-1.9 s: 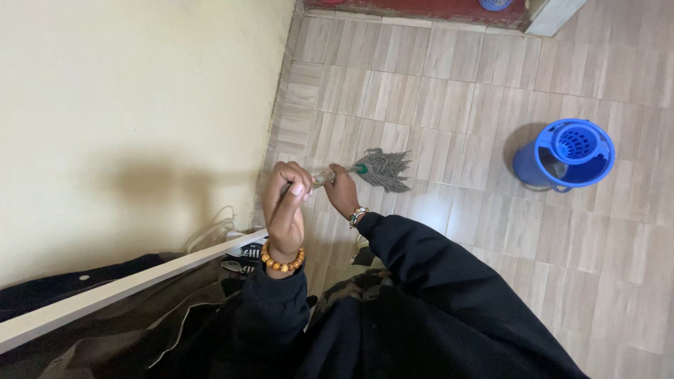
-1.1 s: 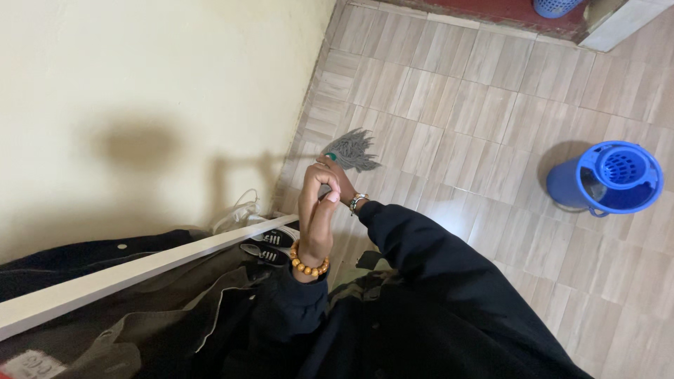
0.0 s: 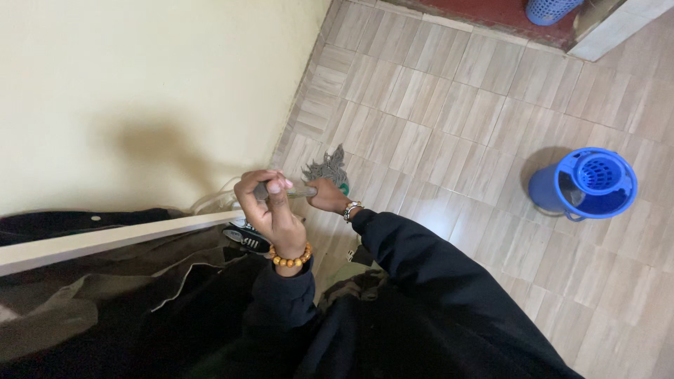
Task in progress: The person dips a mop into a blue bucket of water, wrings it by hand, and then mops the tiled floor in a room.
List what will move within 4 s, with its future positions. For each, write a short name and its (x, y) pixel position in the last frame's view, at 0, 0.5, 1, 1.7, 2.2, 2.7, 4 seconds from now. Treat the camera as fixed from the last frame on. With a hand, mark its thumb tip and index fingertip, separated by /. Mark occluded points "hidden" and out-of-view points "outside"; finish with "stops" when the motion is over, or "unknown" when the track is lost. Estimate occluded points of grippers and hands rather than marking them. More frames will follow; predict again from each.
grey string mop with long handle: (313, 191) (352, 207) (387, 213) (429, 220) (422, 222) (399, 223) (342, 218)
left hand: (276, 181)/(272, 175) (290, 219)/(290, 219) (318, 226)/(317, 226) (372, 220)/(360, 209) (361, 202)/(355, 173) (367, 230)/(369, 177) (345, 285)/(343, 262)
right hand: (310, 197)/(312, 197) (342, 208)/(342, 208) (378, 211)/(375, 209) (418, 214)/(420, 211) (409, 215)/(415, 206) (388, 212)/(395, 202) (331, 214)/(330, 207)

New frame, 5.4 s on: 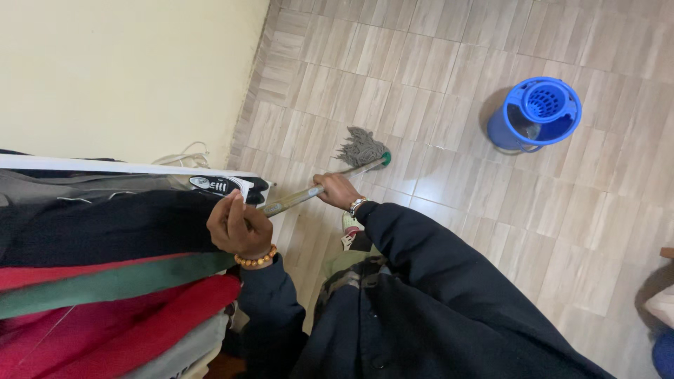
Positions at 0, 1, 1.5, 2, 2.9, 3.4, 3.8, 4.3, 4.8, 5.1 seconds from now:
grey string mop with long handle: (321, 188) (389, 188) (384, 183) (361, 181) (311, 167) (294, 164) (282, 167) (298, 195) (309, 221) (314, 227)
left hand: (238, 203)/(238, 195) (318, 192)/(319, 191) (308, 167)/(304, 167) (283, 148)/(274, 143) (204, 167)/(227, 196) (228, 190)/(244, 203) (246, 214)/(254, 216) (302, 228)/(293, 220) (256, 234)/(248, 235) (248, 254)/(236, 256)
right hand: (314, 190)/(318, 187) (379, 186)/(383, 185) (373, 181)/(377, 180) (353, 176)/(358, 178) (311, 157)/(318, 162) (295, 156)/(303, 161) (280, 164)/(289, 163) (297, 201)/(302, 200) (309, 223)/(313, 219) (312, 225)/(319, 224)

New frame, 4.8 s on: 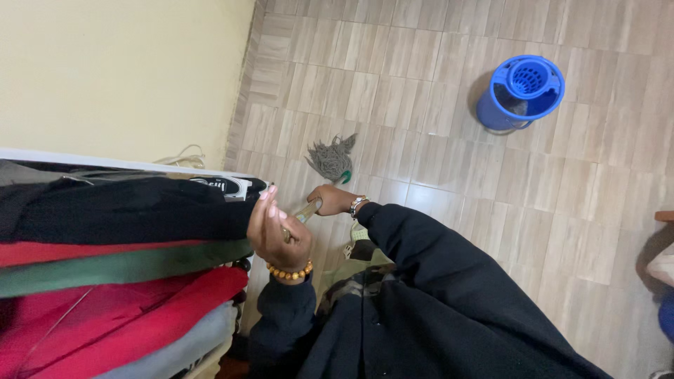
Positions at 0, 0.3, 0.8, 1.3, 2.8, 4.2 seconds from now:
grey string mop with long handle: (318, 202) (324, 208) (353, 213) (368, 207) (404, 167) (348, 123)
left hand: (274, 208)/(270, 204) (268, 229)/(259, 228) (302, 243)/(298, 249) (316, 238)/(313, 245) (362, 140)/(356, 131) (345, 147)/(335, 155)
right hand: (315, 211)/(318, 207) (318, 213)/(324, 211) (347, 215)/(349, 215) (361, 209)/(361, 209) (388, 161)/(390, 168) (338, 122)/(343, 123)

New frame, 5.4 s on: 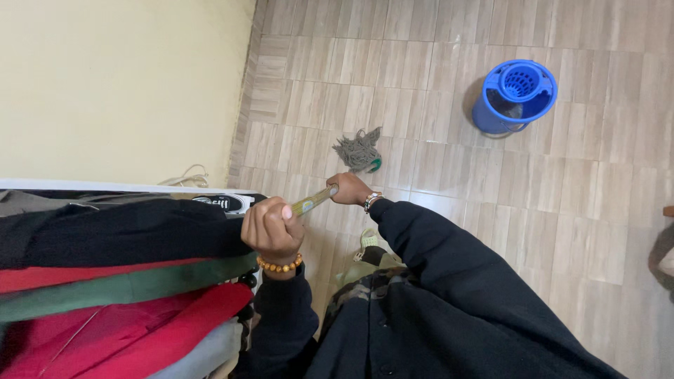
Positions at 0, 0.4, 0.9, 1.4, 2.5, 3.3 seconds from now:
grey string mop with long handle: (334, 189) (365, 201) (411, 203) (423, 204) (355, 188) (312, 166)
left hand: (281, 201)/(282, 206) (307, 228)/(307, 230) (353, 224)/(351, 228) (361, 205)/(353, 198) (298, 189)/(299, 216) (312, 198)/(298, 207)
right hand: (333, 193)/(334, 194) (360, 201)/(360, 202) (401, 201)/(400, 201) (410, 204)/(409, 200) (350, 178)/(356, 184) (307, 163)/(314, 165)

